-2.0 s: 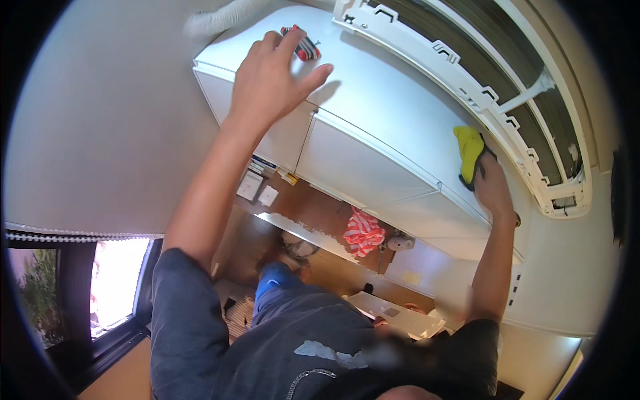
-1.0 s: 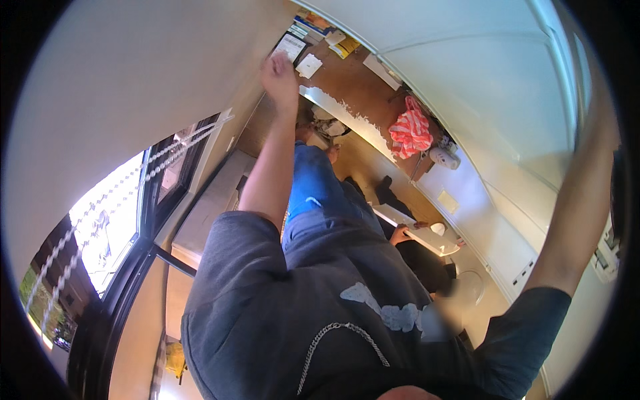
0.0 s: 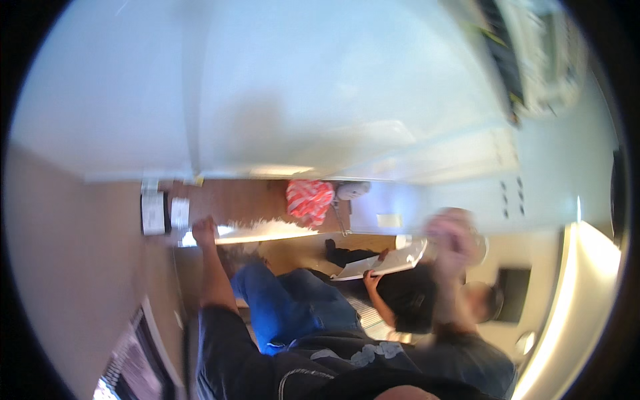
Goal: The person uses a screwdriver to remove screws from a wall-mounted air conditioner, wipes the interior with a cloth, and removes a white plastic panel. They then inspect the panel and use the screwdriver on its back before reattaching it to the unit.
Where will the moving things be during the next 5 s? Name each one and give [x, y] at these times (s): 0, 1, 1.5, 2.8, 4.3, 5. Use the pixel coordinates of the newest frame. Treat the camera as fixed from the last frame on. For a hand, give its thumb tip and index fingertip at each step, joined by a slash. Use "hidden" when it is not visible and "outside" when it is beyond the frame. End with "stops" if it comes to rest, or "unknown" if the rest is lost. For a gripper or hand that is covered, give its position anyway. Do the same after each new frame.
black and yellow screwdriver: hidden [514, 124] [546, 161] [534, 201] [527, 129] [519, 118]
left hand: [211, 221]/[212, 225] [415, 247]/[414, 266] [513, 150]/[498, 160] [523, 96]/[510, 93] [473, 57]/[479, 44] [500, 86]/[497, 88]
right hand: [438, 229]/[437, 225] [517, 133]/[520, 122] [548, 173]/[547, 165] [525, 209]/[530, 209] [519, 133]/[528, 130] [522, 128]/[502, 125]

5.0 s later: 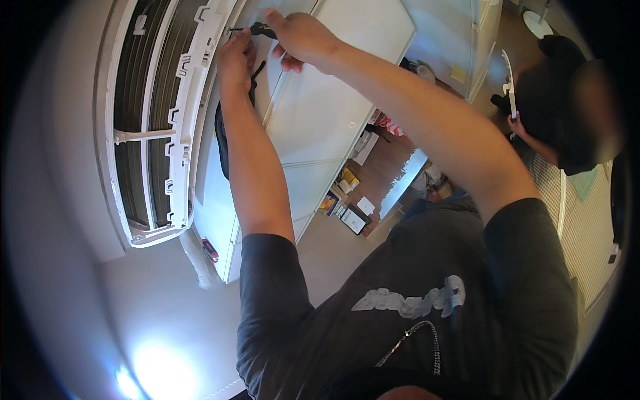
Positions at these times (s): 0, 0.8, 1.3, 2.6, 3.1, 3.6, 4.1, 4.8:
black and yellow screwdriver: [257, 29] hidden hidden [272, 9] [264, 18] [261, 5] [302, 190] [279, 232]
left hand: [244, 31]/[247, 40] [250, 20]/[251, 27] [258, 7]/[259, 15] [278, 8]/[281, 5] [271, 0]/outside [239, 118]/[251, 104] [228, 227]/[226, 206] [224, 237]/[218, 215]
right hand: [265, 26]/[279, 43] [274, 6]/[280, 15] [278, 0]/[298, 16] [268, 12]/[287, 13] [256, 14]/[264, 9] [266, 8]/outside [309, 190]/[299, 173] [289, 237]/[275, 223]

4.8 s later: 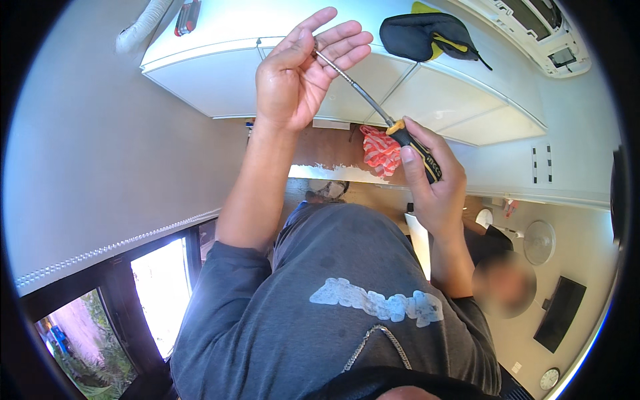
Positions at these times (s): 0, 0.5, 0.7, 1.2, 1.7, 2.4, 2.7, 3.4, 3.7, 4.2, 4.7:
black and yellow screwdriver: [396, 129] [392, 134] [392, 136] [361, 119] [355, 43] [340, 23] [334, 19] [323, 10] [318, 6] [310, 0] [301, 3]
small metal screw: [315, 50] [304, 48] [307, 51] [310, 29] hidden hidden hidden hidden hidden hidden hidden
left hand: [304, 32]/[332, 16] [289, 36]/[319, 8] [295, 37]/[324, 13] [314, 5]/outside outside outside outside [261, 1]/[271, 19] [276, 5]/[300, 33] [299, 4]/[319, 23] [318, 14]/[313, 32]
right hand: [407, 150]/[409, 123] [409, 154]/[403, 133] [405, 155]/[402, 134] [382, 137]/[352, 132] [365, 50]/[356, 61] [336, 0]/[332, 16] outside/[326, 10] outside outside/[284, 1] outside outside

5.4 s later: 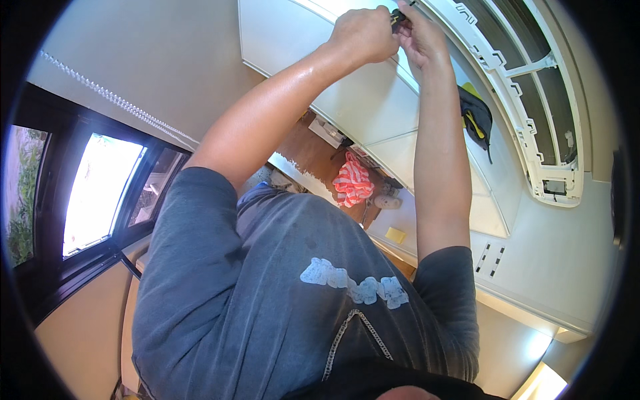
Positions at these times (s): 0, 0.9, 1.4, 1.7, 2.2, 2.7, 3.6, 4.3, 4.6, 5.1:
black and yellow screwdriver: [398, 17] [389, 26] [390, 14] [385, 16] [378, 13] [373, 11] [378, 8] [370, 9] [378, 1] [365, 1]
left hand: [398, 34]/[376, 24] [407, 29]/[398, 41] [394, 22]/[379, 24] [387, 32]/[369, 23] [391, 12]/[390, 24] [381, 19]/[369, 20] [391, 18]/[377, 23] [377, 18]/[359, 15] [380, 10]/[368, 12] [366, 9]/[361, 2]
right hand: [403, 7]/[398, 12] [396, 7]/[387, 8] [403, 3]/[393, 2] [397, 4]/[390, 3] [393, 1]/outside outside outside outside outside outside

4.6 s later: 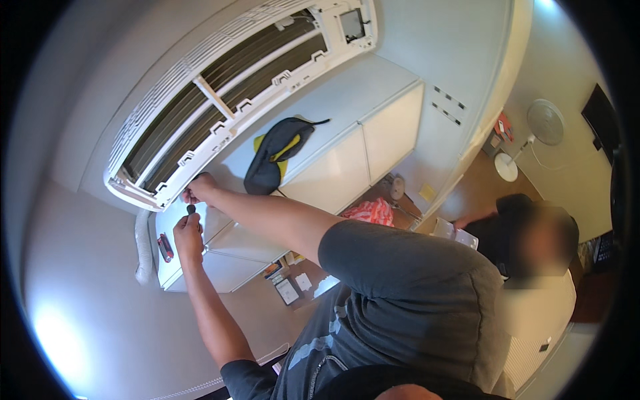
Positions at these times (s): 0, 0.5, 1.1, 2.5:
yellow and dark grey cloth: [277, 153] [277, 153] [325, 115] [230, 169]
black and yellow screwdriver: [191, 208] [191, 215] [203, 207] [214, 212]
left hand: [195, 217]/[197, 222] [196, 220]/[192, 220] [205, 215]/[196, 206] [194, 228]/[191, 220]
right hand: [182, 182]/[182, 189] [184, 178]/[182, 188] [299, 133]/[301, 110] [245, 143]/[233, 142]

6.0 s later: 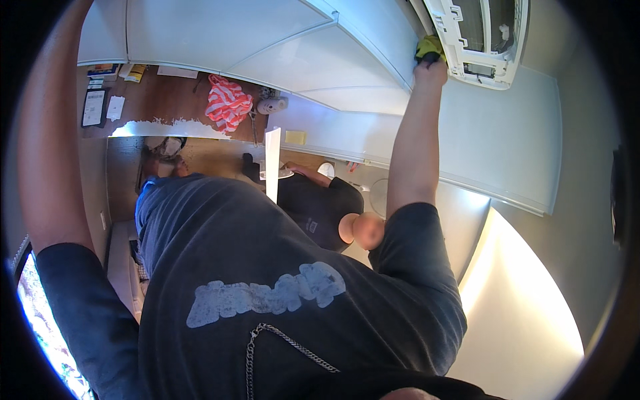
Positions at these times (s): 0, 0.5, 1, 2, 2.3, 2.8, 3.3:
yellow and dark grey cloth: [430, 50] [403, 0] [413, 4] [433, 8] [431, 9] outside outside
right hand: [435, 44]/[434, 38] [402, 12]/[418, 4] [409, 10]/[422, 3] [450, 27]/[440, 14] [436, 21]/[423, 7] outside outside

